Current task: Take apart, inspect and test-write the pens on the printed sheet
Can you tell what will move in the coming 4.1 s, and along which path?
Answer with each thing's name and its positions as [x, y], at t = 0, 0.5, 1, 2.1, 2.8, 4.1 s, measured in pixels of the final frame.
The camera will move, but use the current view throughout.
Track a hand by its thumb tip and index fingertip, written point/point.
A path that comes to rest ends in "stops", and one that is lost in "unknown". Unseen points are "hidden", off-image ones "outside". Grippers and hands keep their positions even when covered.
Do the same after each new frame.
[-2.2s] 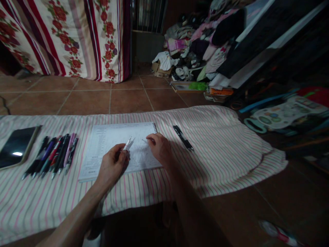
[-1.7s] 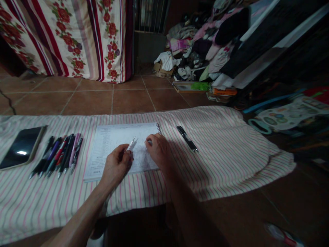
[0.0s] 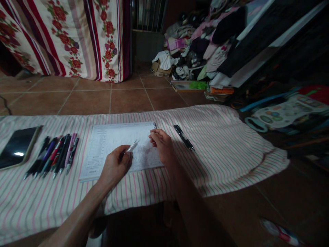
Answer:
right hand: [151, 133]/[151, 132] [146, 135]/[146, 132] [142, 139]/[142, 136] [145, 135]/[144, 133] [141, 137]/[141, 135] [137, 141]/[136, 140]

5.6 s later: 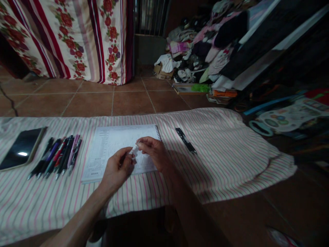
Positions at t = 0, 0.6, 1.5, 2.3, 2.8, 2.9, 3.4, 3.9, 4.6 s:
small pen tip cone: hidden hidden [145, 151] [148, 141] [149, 141] [148, 141] [148, 141] [146, 142] [144, 145]
right hand: [138, 145]/[137, 143] [139, 144]/[138, 143] [147, 153]/[142, 150] [149, 141]/[145, 140] [149, 142]/[147, 139] [149, 142]/[147, 139] [148, 141]/[145, 137] [147, 142]/[145, 139] [145, 145]/[142, 141]

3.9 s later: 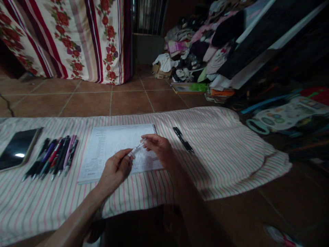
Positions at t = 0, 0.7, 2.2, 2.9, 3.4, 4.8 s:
right hand: [143, 142]/[141, 138] [141, 144]/[139, 141] [137, 149]/[138, 149] [139, 144]/[140, 152] [140, 148]/[138, 148] [139, 148]/[138, 151]

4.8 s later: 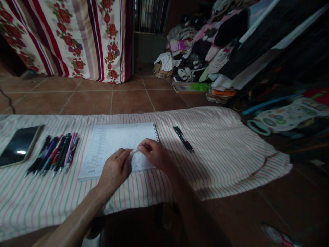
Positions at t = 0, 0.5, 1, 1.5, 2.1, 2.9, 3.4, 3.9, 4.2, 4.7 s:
white pen with red label: [132, 152] [131, 152] [132, 150] [132, 147] [133, 145] [141, 141] [167, 127] [161, 132] [148, 133] [138, 134]
left hand: [131, 157]/[135, 152] [130, 155]/[133, 152] [130, 154]/[134, 153] [128, 154]/[129, 146] [127, 153]/[129, 149] [127, 154]/[132, 146] [134, 163]/[141, 156] [137, 163]/[144, 158] [133, 154]/[138, 148] [124, 155]/[125, 145]
right hand: [140, 147]/[139, 150] [138, 147]/[137, 148] [137, 148]/[135, 145] [140, 142]/[139, 140] [137, 146]/[132, 137] [144, 140]/[141, 133] [158, 126]/[154, 126] [149, 130]/[148, 129] [139, 130]/[137, 129] [127, 131]/[129, 130]

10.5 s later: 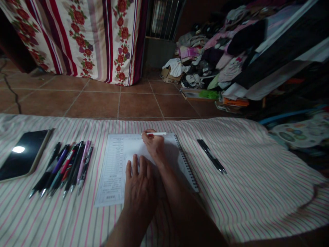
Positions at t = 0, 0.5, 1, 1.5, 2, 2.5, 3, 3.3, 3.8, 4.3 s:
white pen with red label: [155, 134] [157, 134] [156, 134] [155, 134] [168, 132] [202, 134] [250, 152] [245, 155] [245, 156] [254, 167]
left hand: [147, 178]/[149, 162] [148, 178]/[149, 163] [148, 178]/[149, 162] [146, 178]/[149, 162] [148, 177]/[149, 164] [151, 178]/[149, 167] [154, 181]/[151, 167] [155, 182]/[150, 167] [155, 182]/[149, 166] [142, 179]/[141, 171]
right hand: [144, 133]/[142, 135] [146, 132]/[144, 133] [145, 133]/[143, 135] [145, 133]/[143, 135] [152, 126]/[152, 126] [179, 135]/[178, 136] [247, 159]/[243, 155] [243, 159]/[238, 155] [243, 157]/[242, 154] [172, 165]/[168, 158]

